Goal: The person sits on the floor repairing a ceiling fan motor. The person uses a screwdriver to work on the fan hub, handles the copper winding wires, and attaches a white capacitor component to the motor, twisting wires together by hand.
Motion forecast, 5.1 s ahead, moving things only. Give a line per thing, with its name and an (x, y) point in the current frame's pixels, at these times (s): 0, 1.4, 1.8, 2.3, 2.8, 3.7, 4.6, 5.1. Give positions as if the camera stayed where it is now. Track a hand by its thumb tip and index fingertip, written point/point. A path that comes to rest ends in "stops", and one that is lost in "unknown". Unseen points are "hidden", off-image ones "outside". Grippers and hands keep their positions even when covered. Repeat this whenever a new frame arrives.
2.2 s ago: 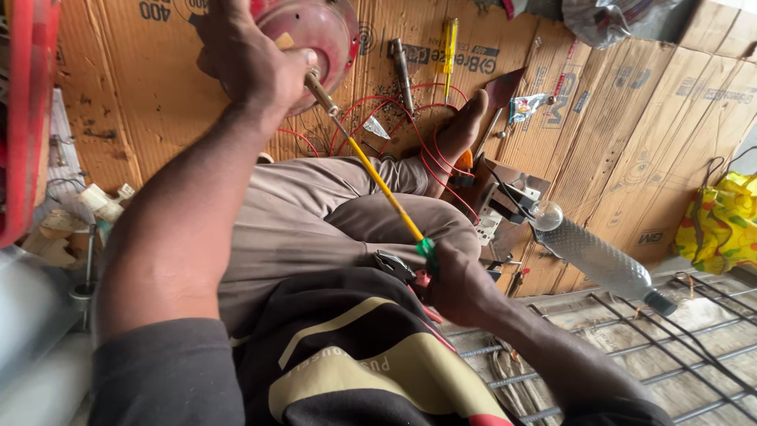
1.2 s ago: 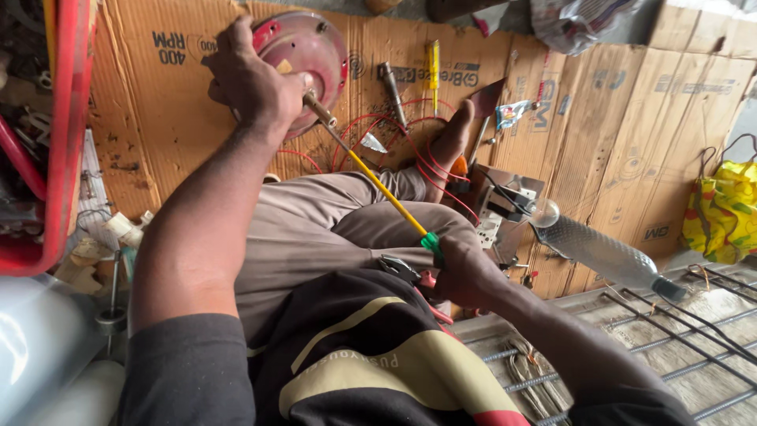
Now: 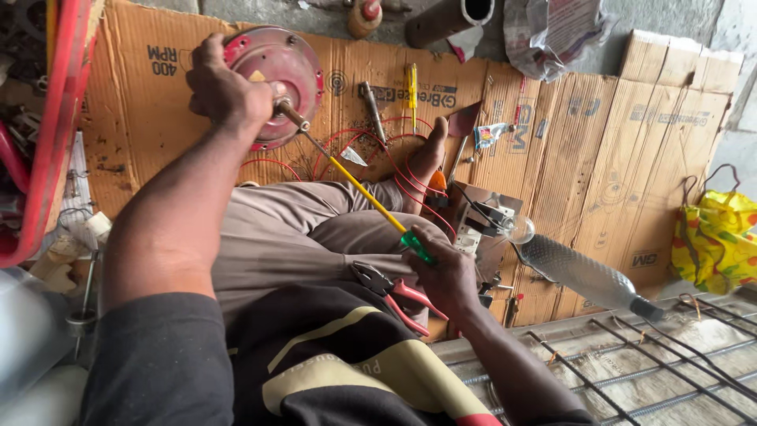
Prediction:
round maroon fan motor: (267, 85) hidden (264, 86) (276, 88) (278, 100) (277, 92) (278, 101) (267, 103)
long yellow screwdriver with green handle: (373, 201) (372, 195) (367, 207) (358, 223) (370, 231) (368, 226) (349, 230) (354, 234)
right hand: (409, 261)/(413, 228) (447, 268)/(416, 254) (402, 261)/(406, 239) (397, 310)/(399, 305) (408, 296)/(416, 291) (403, 290)/(409, 284) (377, 330)/(381, 312) (402, 341)/(385, 309)

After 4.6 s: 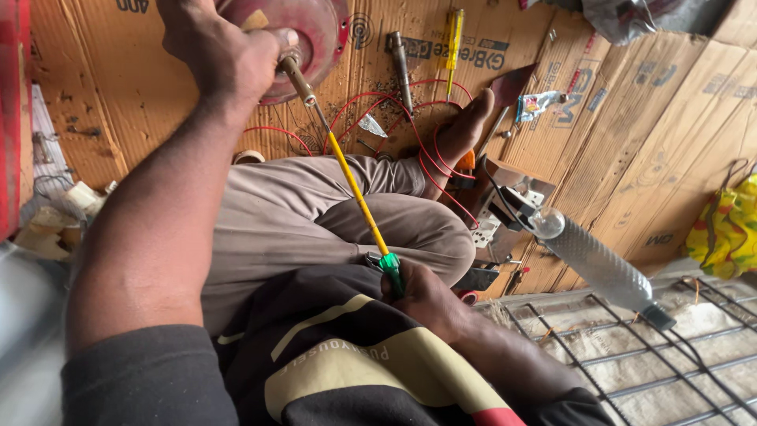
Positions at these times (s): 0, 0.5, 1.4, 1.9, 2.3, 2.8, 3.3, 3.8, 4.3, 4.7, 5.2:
round maroon fan motor: (284, 35) (270, 37) (246, 39) (279, 29) (297, 28) (297, 28) (296, 32) (302, 32) stops
long yellow screwdriver with green handle: (361, 201) (367, 210) (393, 166) (414, 183) (394, 185) (393, 183) (393, 184) (410, 174) stops
right hand: (383, 309)/(388, 293) (409, 331)/(395, 298) (421, 261)/(420, 239) (454, 249)/(456, 229) (442, 243)/(435, 230) (441, 238)/(433, 227) (446, 233)/(435, 235) (457, 234)/(466, 207) (454, 243)/(461, 217) (457, 240)/(464, 218) (462, 244)/(470, 220)

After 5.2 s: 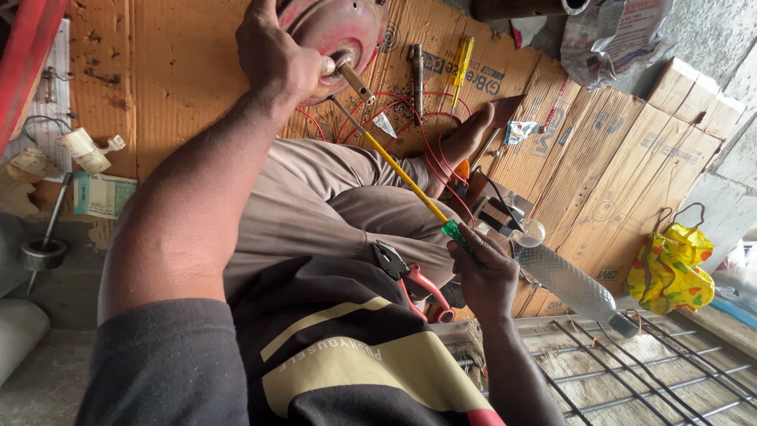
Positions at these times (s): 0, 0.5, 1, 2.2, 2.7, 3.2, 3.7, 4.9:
round maroon fan motor: (330, 38) (322, 45) (316, 47) (323, 45) (324, 44) (327, 41) (326, 41) (333, 41)
long yellow screwdriver with green handle: (409, 181) (392, 196) (372, 204) (376, 204) (381, 200) (380, 198) (359, 208) (372, 203)
left hand: (327, 55)/outside (301, 49)/outside (323, 52)/outside (341, 45)/outside (334, 55)/outside (340, 54)/outside (337, 52)/outside (346, 62)/(308, 2)
right hand: (452, 248)/(461, 226) (422, 279)/(418, 261) (409, 303)/(409, 289) (410, 293)/(406, 286) (421, 292)/(416, 279) (423, 296)/(423, 277) (400, 283)/(406, 277) (400, 292)/(401, 282)

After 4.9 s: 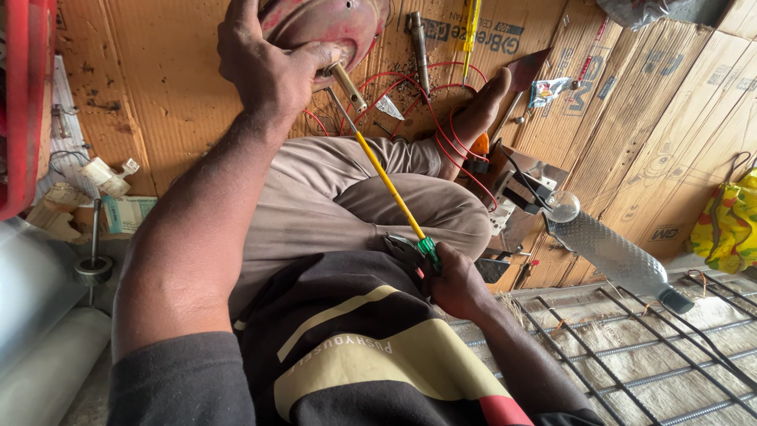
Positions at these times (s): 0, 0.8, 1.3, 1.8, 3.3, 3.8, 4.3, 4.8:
round maroon fan motor: (319, 26) (320, 25) (322, 24) (318, 28) hidden hidden (301, 19) (285, 20)
long yellow screwdriver with green handle: (389, 186) (389, 183) (387, 185) (386, 185) (374, 188) (373, 188) (383, 181) (435, 133)
right hand: (425, 274)/(425, 263) (428, 268)/(431, 268) (423, 262)/(428, 265) (422, 270)/(426, 271) (405, 307)/(409, 290) (410, 328)/(407, 309) (417, 297)/(404, 270) (452, 214)/(461, 199)

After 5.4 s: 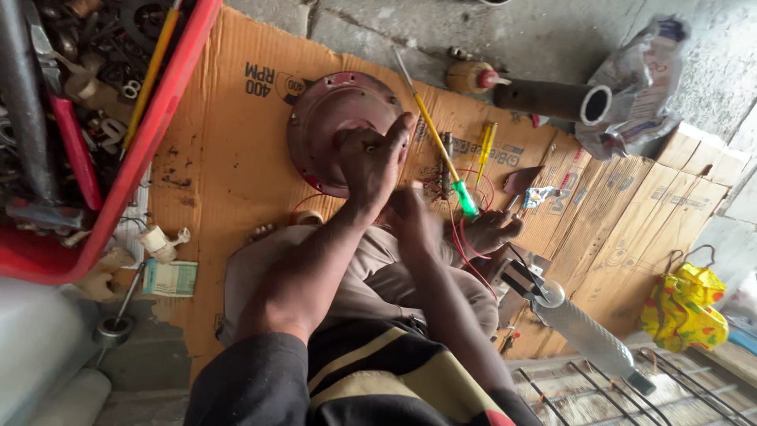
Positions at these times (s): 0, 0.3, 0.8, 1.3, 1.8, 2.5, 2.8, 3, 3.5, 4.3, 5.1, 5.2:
round maroon fan motor: (347, 133) (387, 165) (362, 108) (340, 130) (333, 143) (332, 148) (333, 150) (333, 150) (336, 150) (334, 151) (341, 160) (361, 177)
red-handled pliers: (438, 346) (438, 346) (438, 346) (438, 346) (438, 346) (427, 362) (434, 359) (472, 330) (665, 191) (461, 284) (445, 283) (442, 279)
left hand: (417, 107)/(402, 141) (446, 179)/(426, 194) (413, 100)/(391, 114) (376, 152)/(350, 164) (364, 165)/(341, 173) (359, 172)/(336, 179) (361, 173)/(336, 181) (362, 174)/(340, 183) (370, 170)/(344, 179) (380, 154)/(361, 171) (349, 136)/(336, 127) (429, 165)/(418, 162)
right hand: (405, 172)/(411, 174) (391, 130)/(412, 114) (411, 217)/(418, 201) (485, 286)/(478, 276) (477, 321)/(480, 319) (430, 388)/(443, 375) (437, 401)/(431, 389) (466, 371)/(455, 362) (593, 210)/(537, 216) (463, 308)/(445, 307) (416, 305)/(408, 296) (415, 305)/(407, 298)

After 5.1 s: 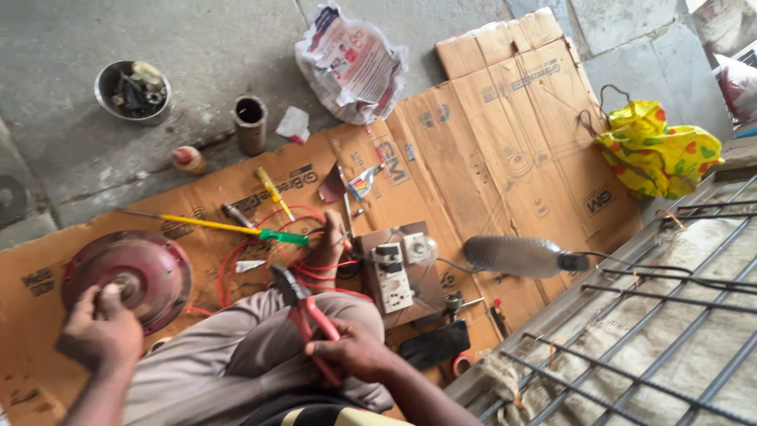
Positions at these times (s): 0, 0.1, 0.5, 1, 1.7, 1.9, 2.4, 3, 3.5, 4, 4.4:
round maroon fan motor: (127, 282) (129, 283) (126, 283) (127, 281) (127, 277) (129, 278) (110, 303) (104, 315) (137, 295) (119, 301) (87, 292)
red-handled pliers: (304, 308) (304, 307) (316, 303) (299, 309) (316, 310) (283, 287) (162, 275) (194, 242) (195, 251) stops
left hand: (108, 262)/(101, 263) (197, 232)/(199, 235) (336, 209)/(345, 217) (120, 256)/(113, 268) (154, 232)/(141, 251) (154, 244)/(143, 274) (152, 288)/(129, 310) (146, 288)/(128, 302) (169, 286)/(155, 307) (151, 273)/(127, 299) (107, 260)/(110, 261)
right hand: (304, 346)/(305, 342) (308, 346)/(310, 344) (319, 339)/(318, 341) (318, 351)/(317, 337) (342, 328)/(329, 330) (312, 269)/(306, 313) (181, 244)/(186, 286) (204, 243)/(210, 267) (174, 258)/(178, 273) (189, 204)/(202, 201) (248, 178)/(259, 163)

